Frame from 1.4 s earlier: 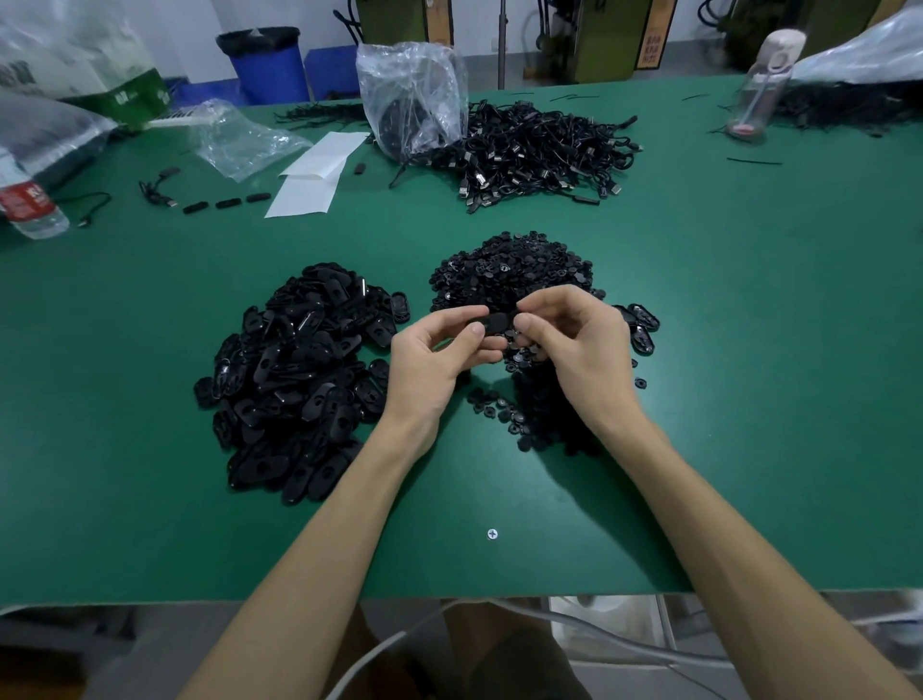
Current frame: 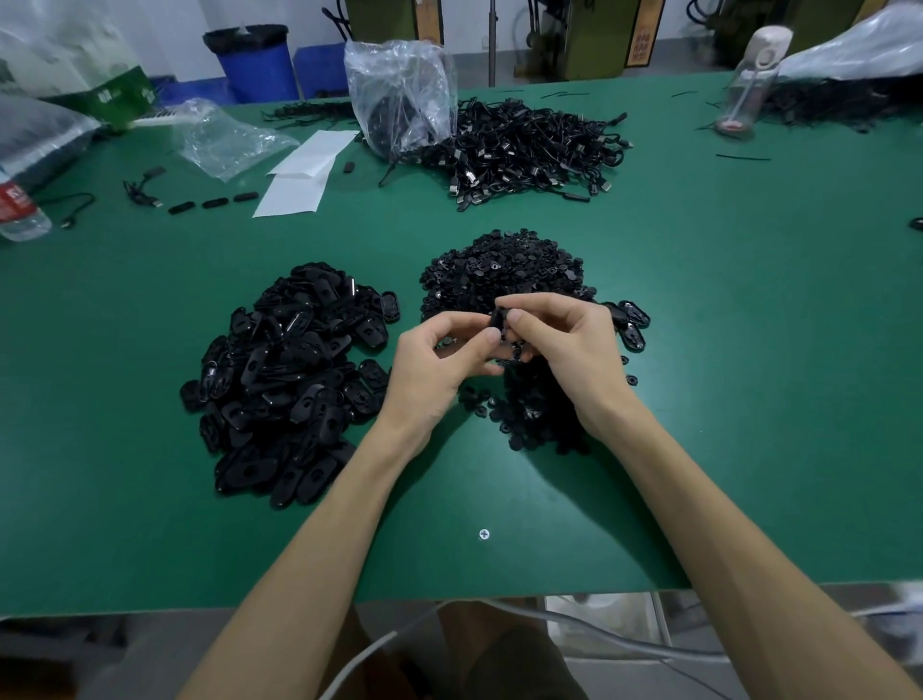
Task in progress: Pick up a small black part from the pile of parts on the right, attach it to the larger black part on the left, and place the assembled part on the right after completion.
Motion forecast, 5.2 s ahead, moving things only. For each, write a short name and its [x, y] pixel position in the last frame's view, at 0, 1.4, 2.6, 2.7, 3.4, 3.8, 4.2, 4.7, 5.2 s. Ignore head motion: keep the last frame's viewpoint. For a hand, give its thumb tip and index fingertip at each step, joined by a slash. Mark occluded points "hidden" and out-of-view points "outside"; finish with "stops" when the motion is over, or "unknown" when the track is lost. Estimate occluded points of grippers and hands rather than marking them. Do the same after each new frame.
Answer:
black oval plastic shell: [496, 320] [466, 316] [486, 325] [485, 328] [494, 327] [492, 326] [490, 326] stops
small black button part: [502, 313] [494, 308] [496, 321] [495, 322] [490, 323] stops
left hand: [494, 335]/[490, 323] [470, 325]/[466, 308] [484, 337]/[486, 320] [486, 339]/[486, 322] [478, 333]/[483, 328] [482, 336]/[482, 329] [490, 341]/[491, 331] [480, 333]/[480, 323] [477, 338]/[475, 327]
right hand: [514, 316]/[502, 303] [501, 318]/[500, 304] [499, 330]/[505, 324] [498, 332]/[504, 327] [487, 337]/[498, 325] [486, 333]/[495, 327] [493, 325]/[500, 328] [502, 333]/[496, 319] [490, 336]/[491, 325]

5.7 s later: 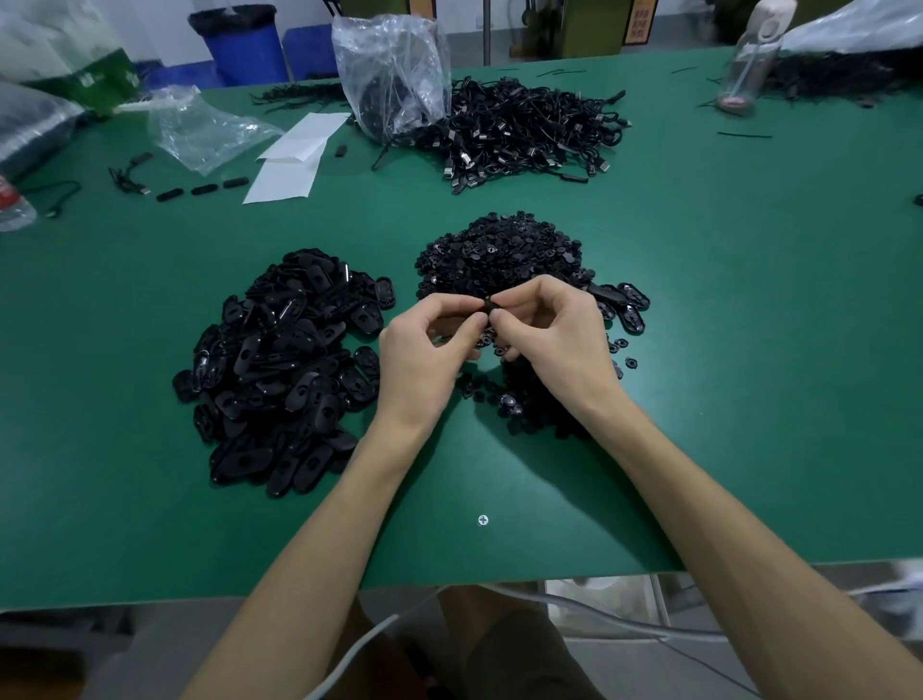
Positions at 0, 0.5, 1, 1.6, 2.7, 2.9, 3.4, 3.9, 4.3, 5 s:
left hand: [481, 318]/[480, 306] [481, 313]/[479, 309] [477, 320]/[471, 315] [478, 323]/[468, 310] [472, 318]/[467, 305] [461, 311]/[457, 302] [455, 304]/[451, 299] [465, 304]/[461, 298] [476, 310]/[469, 300] [474, 324]/[469, 306]
right hand: [496, 316]/[497, 306] [501, 314]/[502, 307] [495, 314]/[496, 308] [491, 322]/[479, 304] [498, 312]/[496, 307] [496, 310]/[496, 303] [489, 310]/[484, 295] [497, 309]/[499, 304] [493, 308]/[497, 305] [493, 319]/[487, 317]

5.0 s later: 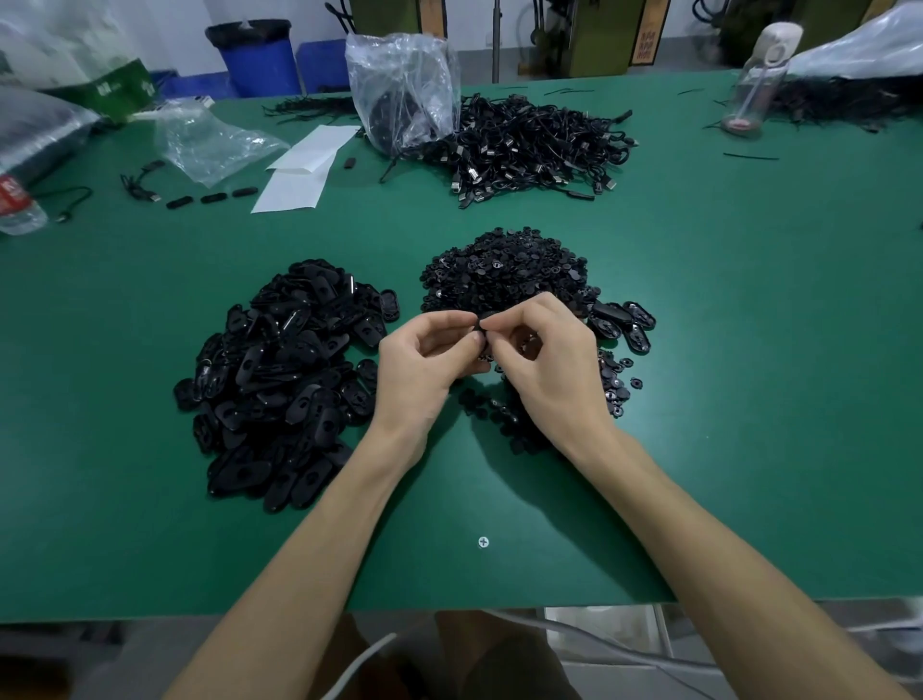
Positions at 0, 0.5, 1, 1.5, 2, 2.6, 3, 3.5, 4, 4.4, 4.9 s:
black oval plastic shell: [480, 328] [483, 322] [483, 334] [489, 337] [493, 332] [539, 323] [571, 316] [614, 308] stops
black oval plastic shell: hidden hidden hidden hidden hidden hidden hidden [438, 319] [460, 327] [463, 341] [468, 326]
small black button part: hidden hidden hidden hidden hidden hidden hidden [503, 344] [512, 316] [503, 308] [492, 310]
left hand: [478, 340]/[473, 322] [477, 335]/[471, 323] [477, 344]/[478, 331] [478, 348]/[486, 332] [487, 343]/[487, 323] [370, 347]/[358, 320] [354, 338]/[352, 311] [434, 316]/[448, 310] [450, 314]/[467, 320] [459, 350]/[474, 322] [468, 322]/[471, 313]
right hand: [497, 336]/[491, 334] [518, 314]/[503, 292] [498, 327]/[490, 326] [501, 337]/[495, 332] [504, 326]/[499, 322] [601, 298]/[591, 288] [592, 309]/[580, 300] [508, 342]/[511, 336] [516, 317]/[515, 318] [509, 315]/[505, 305] [504, 320]/[493, 304]

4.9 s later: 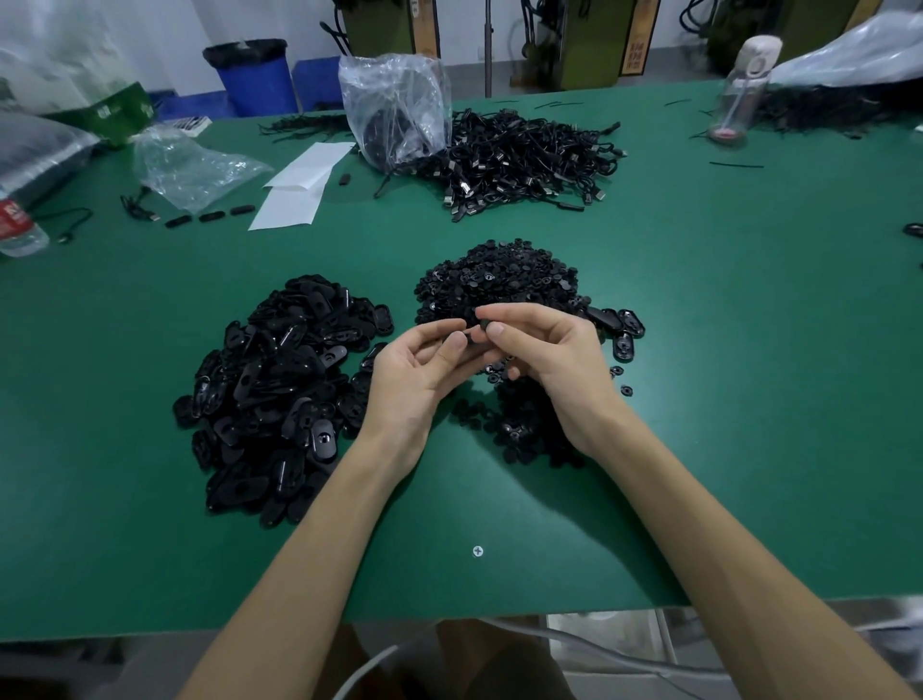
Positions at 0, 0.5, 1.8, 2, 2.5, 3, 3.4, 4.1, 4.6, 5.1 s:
black oval plastic shell: [460, 338] [453, 339] [470, 328] [463, 327] [465, 335] [476, 336] [477, 340] [462, 337] [480, 337] [477, 349]
small black button part: [483, 322] [488, 323] [501, 305] [493, 310] [481, 324] [484, 327] [482, 334] hidden hidden hidden
left hand: [460, 335]/[463, 325] [439, 333]/[455, 328] [471, 331]/[467, 311] [462, 321]/[461, 311] [465, 346]/[479, 325] [476, 349]/[477, 328] [480, 349]/[477, 337] [468, 340]/[476, 341] [479, 348]/[479, 345] [473, 359]/[481, 352]
right hand: [495, 332]/[484, 316] [493, 332]/[490, 324] [505, 317]/[503, 309] [499, 323]/[495, 315] [489, 335]/[483, 325] [495, 337]/[493, 332] [495, 338]/[492, 336] [488, 349]/[465, 324] [498, 327]/[485, 324] [491, 339]/[480, 335]

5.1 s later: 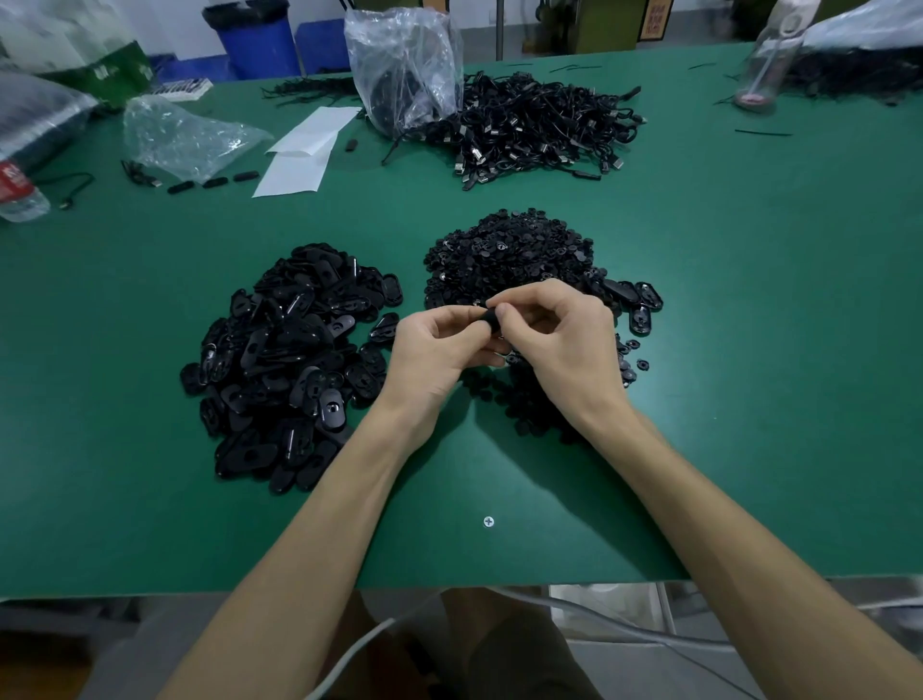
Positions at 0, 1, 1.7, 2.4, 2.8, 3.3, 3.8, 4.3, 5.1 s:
black oval plastic shell: [490, 319] [547, 281] [626, 276] stops
black oval plastic shell: hidden hidden hidden hidden [376, 293] [482, 305] [490, 295] [480, 294] [463, 294]
small black button part: hidden hidden hidden [526, 322] [528, 305] [501, 296] [500, 295] [499, 296] [478, 320]
left hand: [485, 331]/[494, 324] [463, 309]/[474, 297] [331, 339]/[321, 322] [345, 318]/[322, 314] [383, 290]/[375, 289] [480, 321]/[482, 296] [483, 308]/[477, 295] [460, 291]/[475, 292] [449, 287]/[469, 293]
right hand: [505, 310]/[493, 306] [544, 281]/[544, 272] [547, 303]/[550, 294] [527, 316]/[534, 319] [533, 302]/[533, 306] [512, 302]/[505, 291] [508, 301]/[503, 297] [506, 303]/[500, 294] [487, 324]/[473, 307]

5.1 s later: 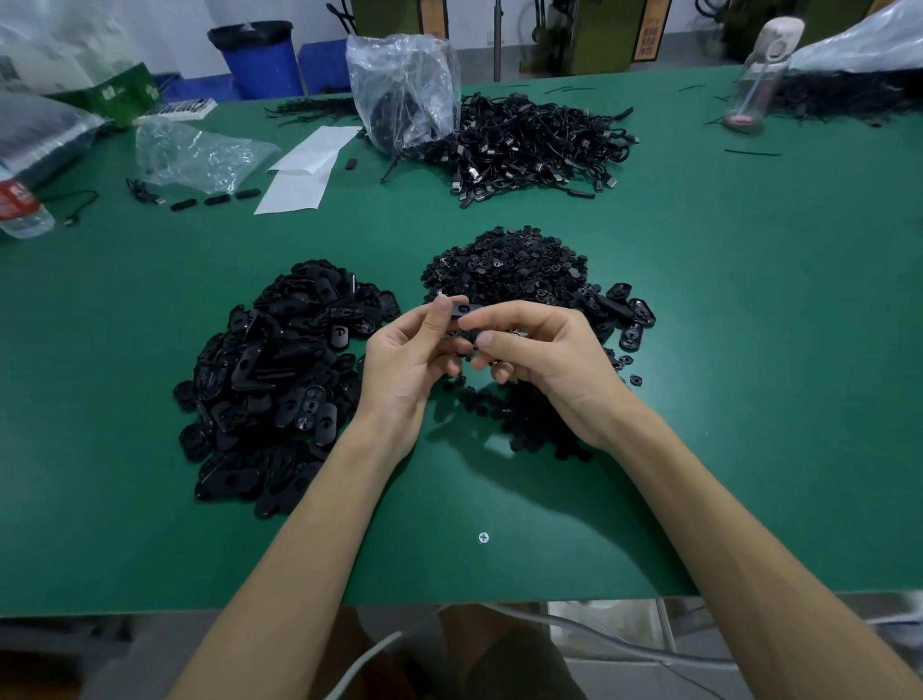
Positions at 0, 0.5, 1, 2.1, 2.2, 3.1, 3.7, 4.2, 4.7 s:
black oval plastic shell: [459, 310] [467, 309] [474, 314] [491, 327] [492, 330] [483, 327] [488, 325] [492, 322] [462, 316]
small black button part: [473, 336] [482, 325] [499, 310] [498, 323] [498, 325] hidden hidden hidden hidden
left hand: [445, 304]/[465, 309] [444, 301]/[464, 303] [454, 308]/[468, 304] [480, 332]/[483, 318] [481, 334]/[485, 320] [480, 338]/[480, 325] [483, 340]/[482, 324] [487, 340]/[488, 320] [462, 329]/[459, 320]
right hand: [482, 341]/[468, 324] [483, 335]/[492, 310] [507, 314]/[500, 302] [504, 329]/[540, 313] [504, 329]/[539, 314] [495, 333]/[509, 336] [501, 329]/[523, 330] [507, 329]/[521, 336] [494, 351]/[486, 347]

